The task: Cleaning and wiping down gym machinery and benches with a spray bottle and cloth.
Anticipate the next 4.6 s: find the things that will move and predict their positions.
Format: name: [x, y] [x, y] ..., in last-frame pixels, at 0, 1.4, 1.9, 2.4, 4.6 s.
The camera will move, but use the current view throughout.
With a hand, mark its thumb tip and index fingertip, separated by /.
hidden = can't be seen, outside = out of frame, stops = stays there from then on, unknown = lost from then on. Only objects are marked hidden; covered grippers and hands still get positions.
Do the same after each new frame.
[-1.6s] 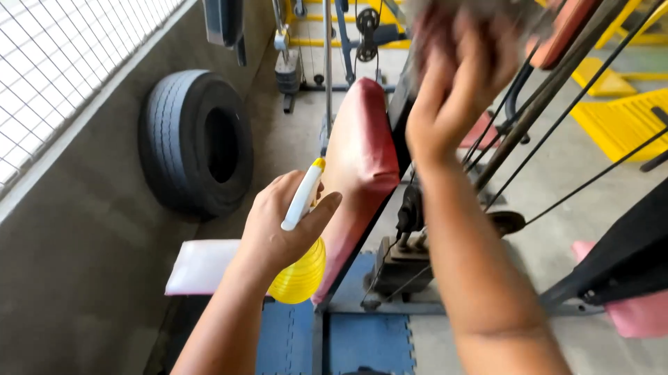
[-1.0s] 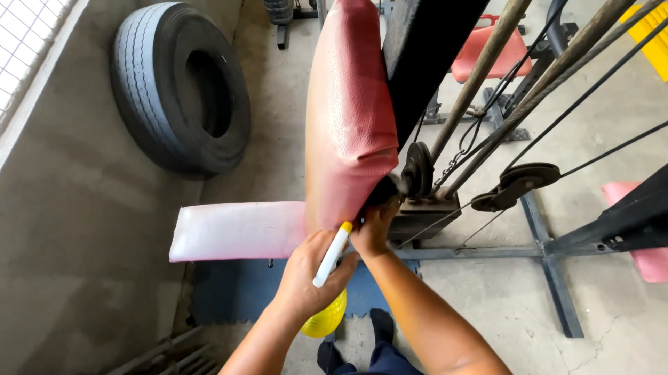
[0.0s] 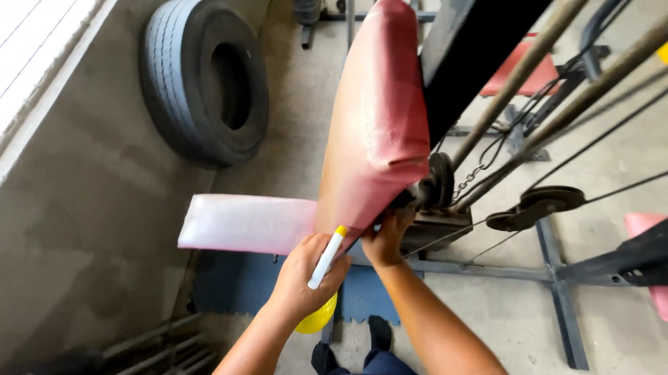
yellow spray bottle with white trigger head: [318, 294] [258, 163] [226, 192] [252, 201] hidden
maroon and grey cleaning cloth: [395, 206] [337, 82] [379, 197] [415, 293] hidden
left hand: [346, 262]/[338, 248] [292, 118]/[279, 87] [250, 200]/[271, 171] [275, 216]/[308, 192] unknown
right hand: [368, 215]/[379, 200] [361, 90]/[332, 78] unknown

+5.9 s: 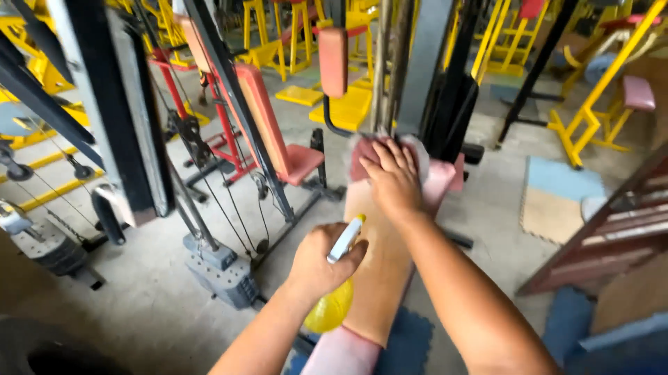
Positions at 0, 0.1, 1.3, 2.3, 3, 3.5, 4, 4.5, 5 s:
yellow spray bottle with white trigger head: [334, 286] [337, 273] [567, 321] [569, 358] outside outside outside outside outside
maroon and grey cleaning cloth: [384, 158] [380, 150] outside outside outside outside outside outside outside
left hand: [365, 243]/[353, 239] [369, 245]/[356, 242] outside outside outside outside outside outside outside
right hand: [377, 170]/[366, 155] [373, 176]/[361, 159] outside outside outside outside outside outside outside

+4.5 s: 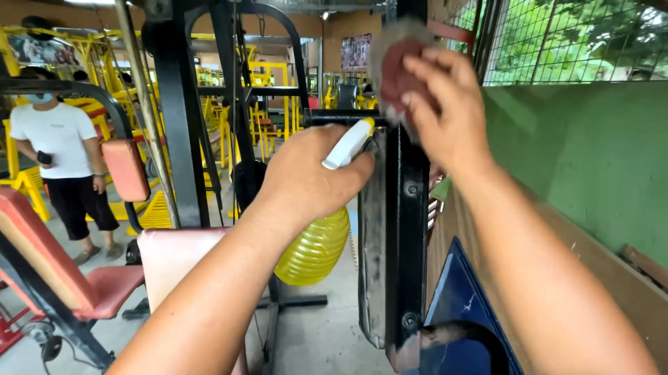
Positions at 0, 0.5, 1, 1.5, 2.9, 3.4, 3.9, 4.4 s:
yellow spray bottle with white trigger head: [316, 221] [305, 203] [300, 207] [285, 198] [286, 235] [284, 244] [277, 253] [355, 336]
maroon and grey cleaning cloth: [402, 73] [389, 46] [358, 23] [413, 35] [347, 100] [359, 104] [434, 156] [533, 224]
left hand: [368, 158]/[353, 152] [355, 140]/[340, 140] [345, 148]/[331, 151] [327, 142]/[318, 146] [325, 173]/[315, 172] [325, 177]/[319, 166] [319, 183]/[314, 176] [422, 276]/[397, 272]
right hand: [409, 94]/[409, 57] [388, 77]/[389, 50] [363, 33]/[363, 21] [395, 96]/[387, 92] [333, 113]/[341, 97] [343, 117]/[341, 104] unknown

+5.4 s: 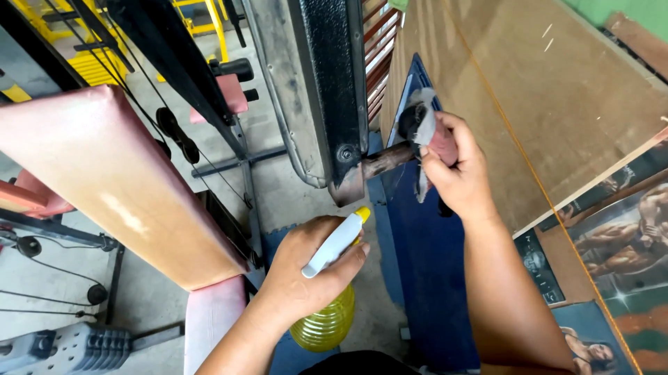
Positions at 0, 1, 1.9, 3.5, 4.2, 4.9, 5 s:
yellow spray bottle with white trigger head: [326, 297] [380, 291] [369, 289] [129, 287] outside outside outside
maroon and grey cleaning cloth: [430, 138] [395, 140] [513, 137] hidden outside [132, 325] outside
left hand: [364, 251]/[357, 238] [422, 251]/[416, 238] [392, 239]/[388, 228] [146, 238]/[152, 223] outside outside outside
right hand: [423, 151]/[433, 121] [408, 139]/[395, 124] [514, 147]/[495, 129] [273, 95]/[285, 80] outside/[181, 373] [126, 351]/[129, 333] outside

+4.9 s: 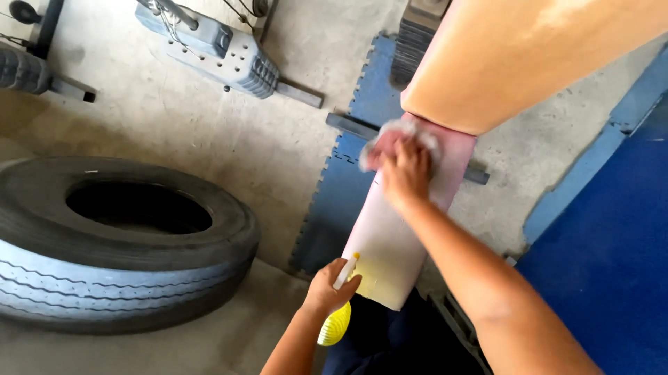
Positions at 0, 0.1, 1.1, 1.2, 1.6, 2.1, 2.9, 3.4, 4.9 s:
yellow spray bottle with white trigger head: [336, 312] [331, 308] [342, 276] [340, 269] [352, 251] [334, 230] [332, 227] [332, 239] [380, 254]
maroon and grey cleaning cloth: [397, 146] [357, 212] [380, 257] [382, 256] [421, 133] [377, 206] [370, 193] [368, 263] [457, 190]
left hand: [359, 277]/[351, 269] [352, 270]/[342, 264] [368, 238]/[357, 233] [368, 234]/[356, 231] [387, 219]/[371, 217] [367, 205]/[359, 200] [363, 207]/[356, 204] [365, 220]/[358, 214] [413, 239]/[409, 229]
right hand: [381, 170]/[387, 152] [361, 227]/[361, 211] [387, 273]/[374, 260] [387, 273]/[375, 263] [430, 151]/[426, 138] [369, 223]/[362, 212] [371, 217]/[365, 200] [370, 281]/[364, 263] [439, 212]/[449, 200]

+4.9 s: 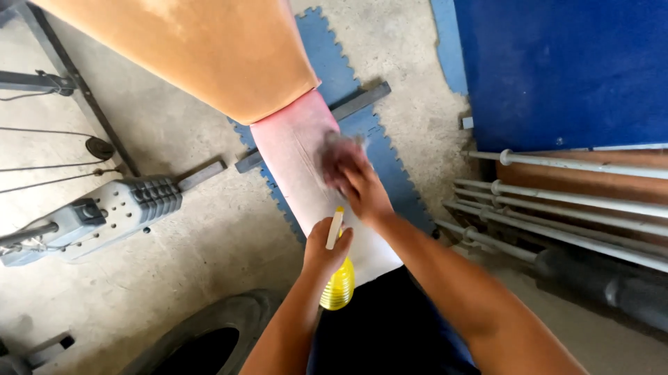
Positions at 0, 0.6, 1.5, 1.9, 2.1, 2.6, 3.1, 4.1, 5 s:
yellow spray bottle with white trigger head: [336, 273] [341, 262] [343, 248] [340, 249] [338, 252] [329, 256] [315, 274] [316, 290] [272, 296]
maroon and grey cleaning cloth: [341, 159] [318, 122] [327, 121] [350, 174] [313, 123] [362, 200] [274, 149] [307, 130] [322, 106]
left hand: [348, 233]/[340, 227] [344, 220]/[342, 217] [345, 208]/[340, 206] [340, 208]/[335, 203] [338, 209]/[333, 208] [329, 214]/[327, 213] [309, 232]/[306, 231] [320, 245]/[315, 244] [299, 254]/[293, 250]
right hand: [348, 190]/[344, 173] [325, 135]/[320, 120] [338, 153]/[332, 136] [359, 191]/[350, 175] [327, 131]/[316, 115] [366, 217]/[349, 204] [267, 167]/[264, 162] [310, 147]/[301, 131] [321, 118]/[326, 99]

